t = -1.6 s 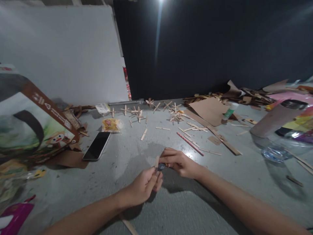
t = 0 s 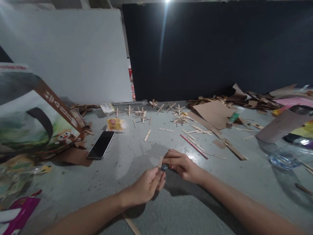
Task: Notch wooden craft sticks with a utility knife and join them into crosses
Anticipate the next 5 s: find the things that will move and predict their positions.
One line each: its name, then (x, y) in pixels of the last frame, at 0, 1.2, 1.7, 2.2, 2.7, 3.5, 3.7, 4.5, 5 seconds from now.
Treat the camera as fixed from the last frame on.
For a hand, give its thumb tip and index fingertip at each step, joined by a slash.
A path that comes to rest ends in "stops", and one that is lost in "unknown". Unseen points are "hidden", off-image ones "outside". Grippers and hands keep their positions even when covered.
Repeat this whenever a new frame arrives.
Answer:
yellow utility knife: (166, 167) (166, 167) (168, 165) (166, 165) (167, 164) (160, 168) (171, 158) (167, 162) (166, 162)
wide wooden craft stick: (160, 165) (160, 165) (158, 164) (158, 164) (158, 163) (162, 170) (159, 164) (155, 159) (155, 159)
left hand: (164, 170)/(159, 181) (163, 170)/(160, 182) (162, 168)/(158, 181) (163, 168)/(159, 181) (162, 168)/(158, 180) (165, 174)/(159, 189) (162, 169)/(158, 183) (160, 161)/(157, 175) (161, 162)/(158, 175)
right hand: (168, 161)/(156, 164) (168, 162)/(156, 165) (168, 161)/(158, 164) (167, 162)/(156, 164) (166, 162)/(156, 164) (165, 163)/(156, 165) (170, 155)/(160, 155) (170, 161)/(160, 160) (169, 163)/(161, 162)

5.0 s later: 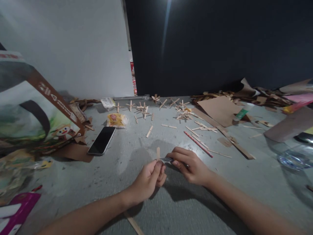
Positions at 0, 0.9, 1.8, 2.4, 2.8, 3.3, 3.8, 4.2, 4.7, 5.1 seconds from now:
yellow utility knife: (170, 161) (170, 163) (170, 166) (171, 163) (175, 151) (171, 154) (176, 150) (175, 152) (168, 154) (166, 156)
wide wooden craft stick: (158, 157) (160, 159) (163, 164) (162, 162) (161, 159) (156, 155) (155, 155) (156, 153) (155, 150) (156, 151)
left hand: (165, 161)/(160, 174) (166, 163)/(162, 176) (169, 169)/(164, 181) (167, 168)/(162, 181) (166, 164)/(162, 177) (162, 157)/(160, 162) (162, 157)/(157, 164) (161, 155)/(156, 163) (158, 151)/(154, 159) (158, 152)/(156, 160)
right hand: (173, 162)/(164, 160) (171, 162)/(161, 161) (171, 162)/(161, 164) (172, 161)/(162, 161) (174, 152)/(166, 150) (172, 154)/(169, 158) (172, 151)/(169, 150) (171, 152)/(169, 153) (170, 158)/(162, 154) (169, 161)/(158, 154)

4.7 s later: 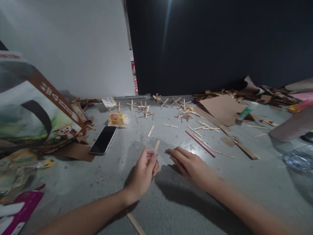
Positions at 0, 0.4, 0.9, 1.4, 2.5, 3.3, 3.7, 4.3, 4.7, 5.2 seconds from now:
yellow utility knife: (169, 153) (167, 156) (180, 153) (178, 170) (172, 159) (172, 160) stops
wide wooden craft stick: (156, 149) (157, 150) (161, 159) (159, 154) (167, 154) (169, 155) stops
left hand: (159, 151)/(156, 159) (159, 152)/(157, 159) (167, 158)/(161, 166) (169, 161)/(168, 160) (166, 157)/(167, 163) (166, 159)/(168, 166) (169, 161)/(171, 167) (169, 162)/(169, 170) (168, 162)/(170, 169) (167, 162)/(167, 172)
right hand: (172, 158)/(163, 154) (170, 160)/(160, 153) (171, 153)/(167, 148) (166, 161)/(171, 172) (177, 161)/(162, 156) (177, 162)/(163, 160) (177, 162)/(163, 163) (176, 162)/(163, 162) (175, 161)/(164, 164) (175, 162)/(162, 161)

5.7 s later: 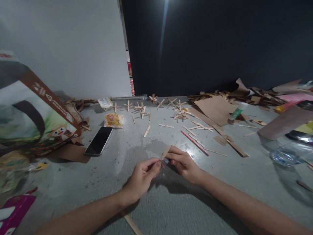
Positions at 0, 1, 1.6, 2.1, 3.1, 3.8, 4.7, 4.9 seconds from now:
yellow utility knife: (168, 161) (168, 162) (168, 162) (167, 161) (166, 154) (174, 150) (172, 152) (172, 152)
wide wooden craft stick: (163, 155) (165, 156) (164, 157) (163, 156) (154, 148) (148, 148) (146, 147) (144, 146)
left hand: (162, 161)/(163, 170) (163, 161)/(165, 169) (164, 162)/(165, 171) (163, 162)/(163, 170) (155, 151)/(158, 157) (155, 152)/(149, 158) (153, 150)/(148, 152) (152, 149)/(145, 153)
right hand: (171, 162)/(156, 158) (172, 163)/(158, 162) (171, 162)/(159, 164) (169, 161)/(155, 158) (168, 154)/(159, 153) (166, 151)/(160, 152) (163, 156)/(157, 155) (163, 155)/(157, 156)

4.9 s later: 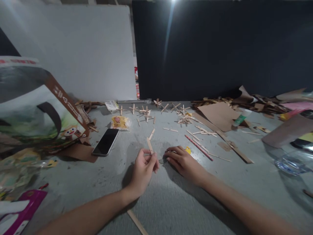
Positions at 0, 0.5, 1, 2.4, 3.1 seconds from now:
wide wooden craft stick: (151, 148) (159, 152) (158, 144) (156, 139) (155, 140)
thin notched wooden stick: (171, 130) (171, 130) (170, 129) (156, 131) (155, 132)
left hand: (158, 151)/(151, 155) (160, 155)/(158, 162) (159, 146)/(157, 151) (161, 143)/(159, 142) (162, 144)/(158, 140)
right hand: (168, 158)/(162, 158) (167, 129)/(165, 129) (173, 131)/(174, 130) (163, 133)/(158, 133) (163, 134)/(158, 134)

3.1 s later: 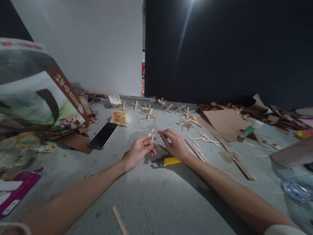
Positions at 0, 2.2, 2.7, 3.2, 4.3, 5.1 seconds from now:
yellow utility knife: (170, 161) (170, 161) (170, 161) (170, 161) (170, 161) (177, 151)
thin notched wooden stick: (152, 133) (162, 137) stops

